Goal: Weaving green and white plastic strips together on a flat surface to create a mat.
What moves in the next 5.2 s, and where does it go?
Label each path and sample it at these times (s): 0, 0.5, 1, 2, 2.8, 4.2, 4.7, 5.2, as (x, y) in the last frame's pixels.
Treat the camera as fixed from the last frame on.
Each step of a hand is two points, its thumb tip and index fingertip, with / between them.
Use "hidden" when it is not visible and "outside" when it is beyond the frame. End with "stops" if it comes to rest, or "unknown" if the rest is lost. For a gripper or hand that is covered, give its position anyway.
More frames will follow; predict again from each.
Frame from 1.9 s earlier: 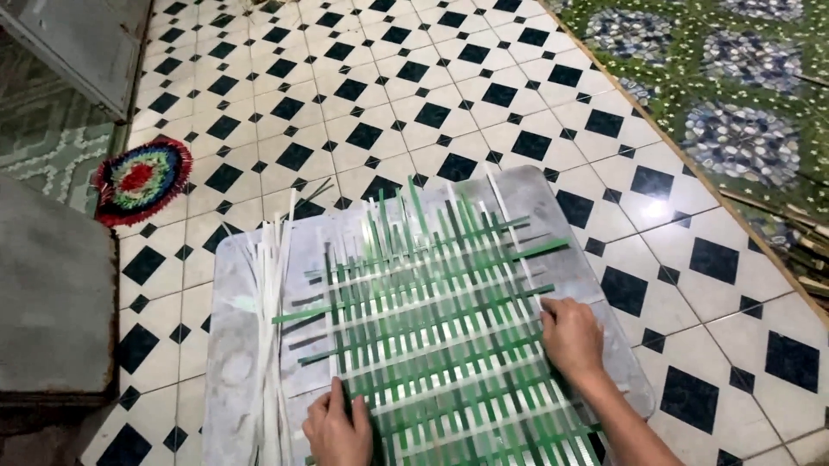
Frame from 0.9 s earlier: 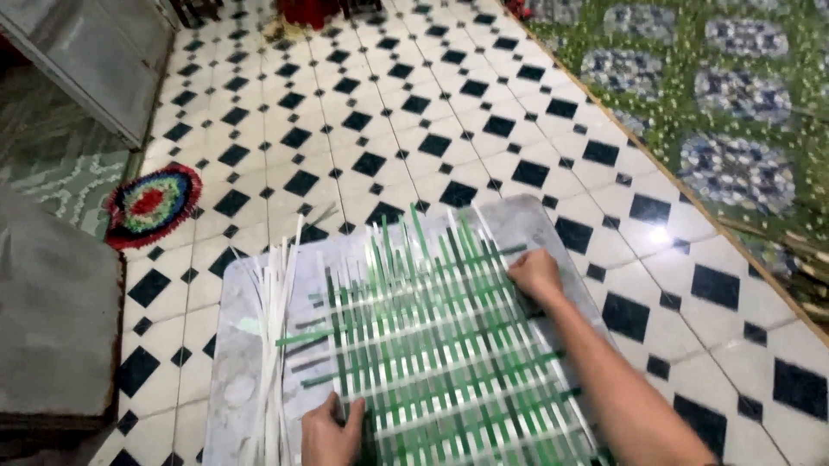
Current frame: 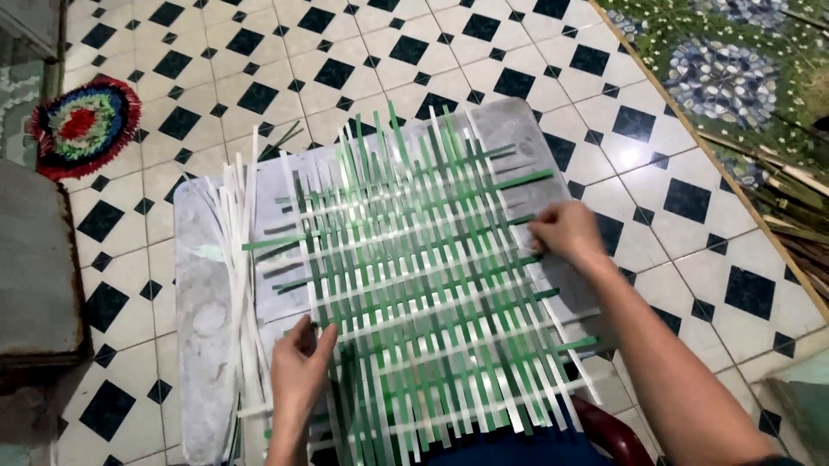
green and white woven plastic mat: (417, 282) (418, 282) (417, 272) (459, 257) (435, 268) (457, 265) stops
left hand: (335, 327)/(305, 317) (334, 341)/(310, 333) (325, 328)/(306, 314) (338, 320)/(339, 305) (312, 306)/(314, 274) (313, 196)/(308, 195) (317, 193)/(314, 193) (295, 185)/(289, 184)
right hand: (531, 228)/(533, 232) (546, 281)/(550, 291) (544, 260)/(542, 265) (553, 224)/(552, 219) (629, 307)/(634, 282) (347, 244)/(350, 208) (345, 242)/(349, 209) (352, 241)/(349, 205)

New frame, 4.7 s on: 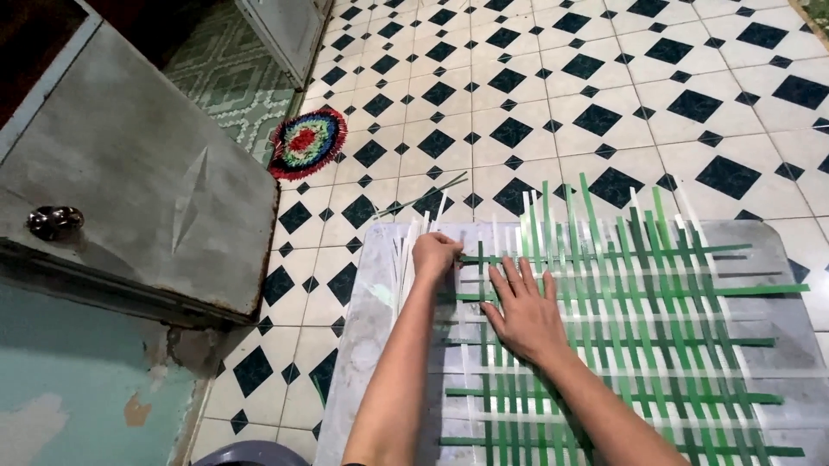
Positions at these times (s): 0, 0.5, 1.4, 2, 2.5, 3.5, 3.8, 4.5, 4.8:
green and white woven plastic mat: (606, 362) (606, 362) (600, 332) (593, 338) (590, 361) (576, 353) (587, 375) (597, 351) (599, 358)
left hand: (460, 248)/(457, 248) (444, 239)/(437, 236) (466, 354)/(472, 346) (441, 397)/(441, 368) outside/(488, 417) (549, 465)/(481, 401) (456, 431)/(441, 405) (479, 372)/(452, 363) (479, 372)/(466, 368)
right hand: (481, 304)/(489, 270) (489, 305)/(492, 268) (748, 397)/(761, 404) (784, 402)/(794, 391) (641, 405)/(659, 352) (625, 389)/(644, 338) (715, 416)/(729, 381) (573, 311)/(582, 292) (546, 340)/(573, 299)

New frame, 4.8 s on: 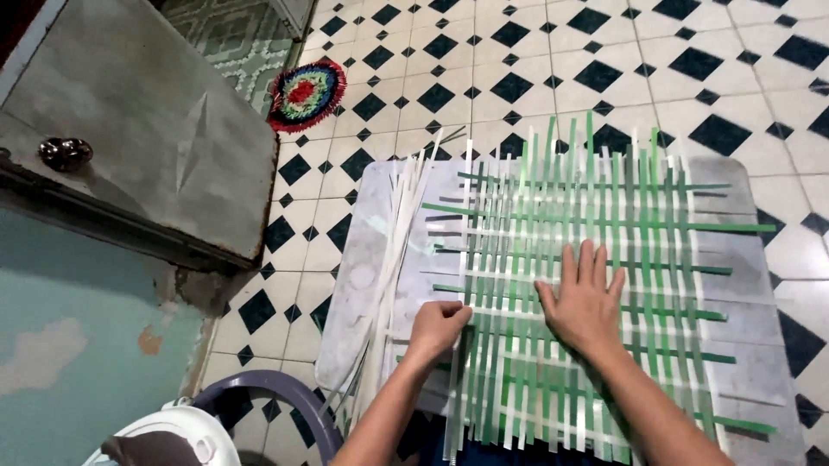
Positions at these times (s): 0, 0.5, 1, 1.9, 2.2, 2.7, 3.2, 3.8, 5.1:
green and white woven plastic mat: (580, 278) (580, 278) (580, 278) (644, 257) (699, 250) hidden (599, 315) (584, 307) (581, 263)
left hand: (469, 308)/(458, 306) (460, 249)/(450, 243) (445, 253)/(425, 240) (526, 184)/(510, 183) (629, 122)/(627, 108) outside (382, 275)/(383, 232) (545, 343)/(541, 289) (435, 301)/(416, 299)
right hand: (535, 283)/(567, 250) (531, 278)/(561, 245) (528, 280)/(563, 242) (629, 336)/(685, 318) (685, 324)/(725, 317) (788, 234)/(702, 218) (804, 324)/(767, 293) outside (685, 342)/(700, 337)

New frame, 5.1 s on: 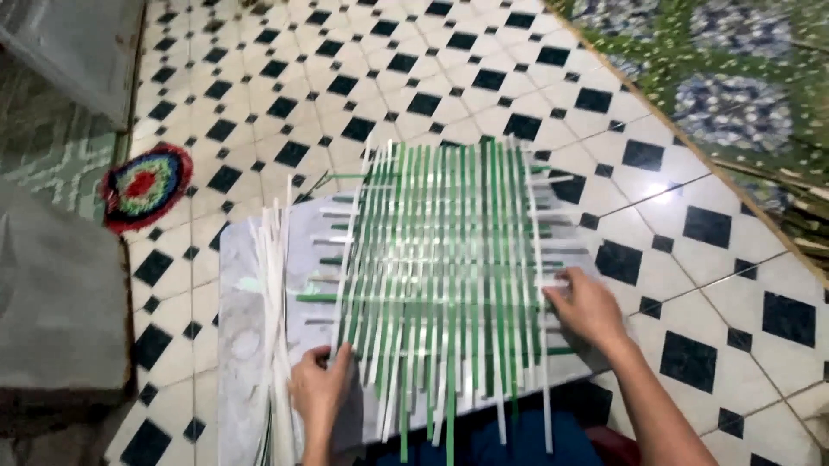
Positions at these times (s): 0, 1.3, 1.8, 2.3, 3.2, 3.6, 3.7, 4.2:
green and white woven plastic mat: (443, 259) (511, 184) (562, 212) (609, 237) (437, 279) (435, 284) (446, 266) (456, 246)
right hand: (546, 290)/(556, 282) (573, 251)/(561, 258) unknown

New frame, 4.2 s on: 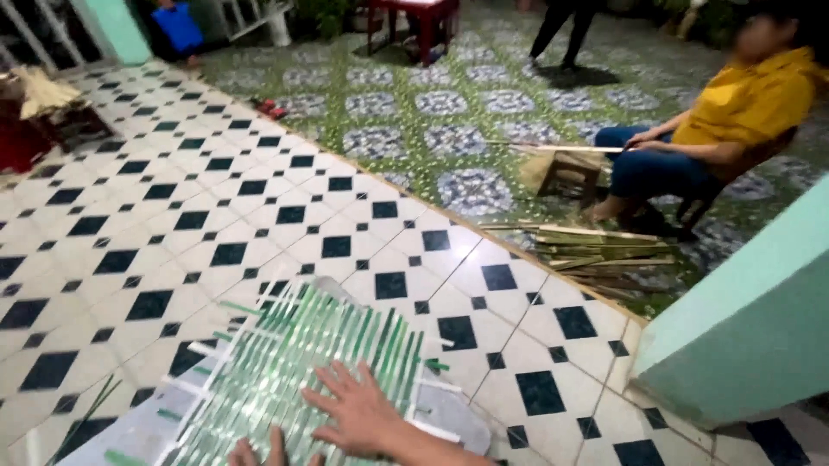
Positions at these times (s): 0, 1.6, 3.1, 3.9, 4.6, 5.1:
green and white woven plastic mat: (295, 401) (319, 386) (297, 431) (280, 428) stops
right hand: (310, 435)/(300, 394) (347, 357)/(346, 319) (391, 278)/(389, 285) (365, 276)/(364, 282) (359, 281)/(361, 286) (364, 286)/(367, 290)

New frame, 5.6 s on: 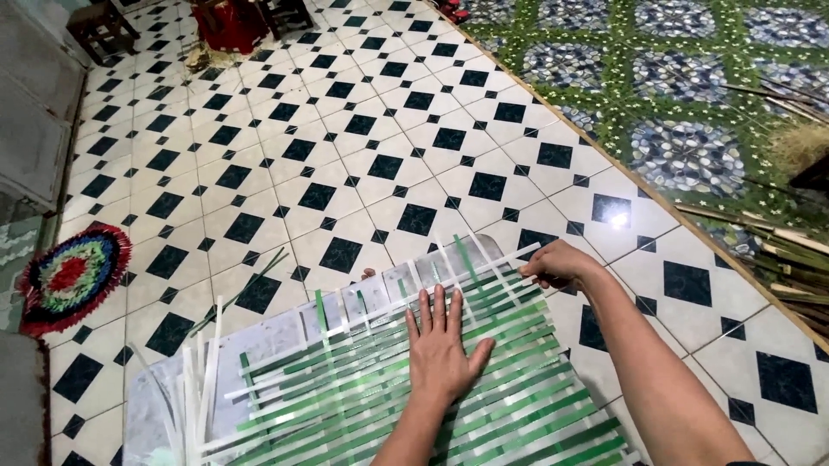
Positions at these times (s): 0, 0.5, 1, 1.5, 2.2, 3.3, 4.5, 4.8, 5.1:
left hand: (493, 335)/(456, 289) (492, 333)/(454, 286) (476, 328)/(432, 286) (472, 330)/(422, 288) (454, 332)/(415, 295) (403, 328)/(393, 296) (481, 318)/(449, 281) stops
right hand: (520, 273)/(525, 276) (515, 250)/(520, 258) (510, 254)/(515, 261) (504, 262)/(507, 262) (477, 276)/(478, 255) (430, 325)/(430, 292) (518, 257)/(521, 267) stops

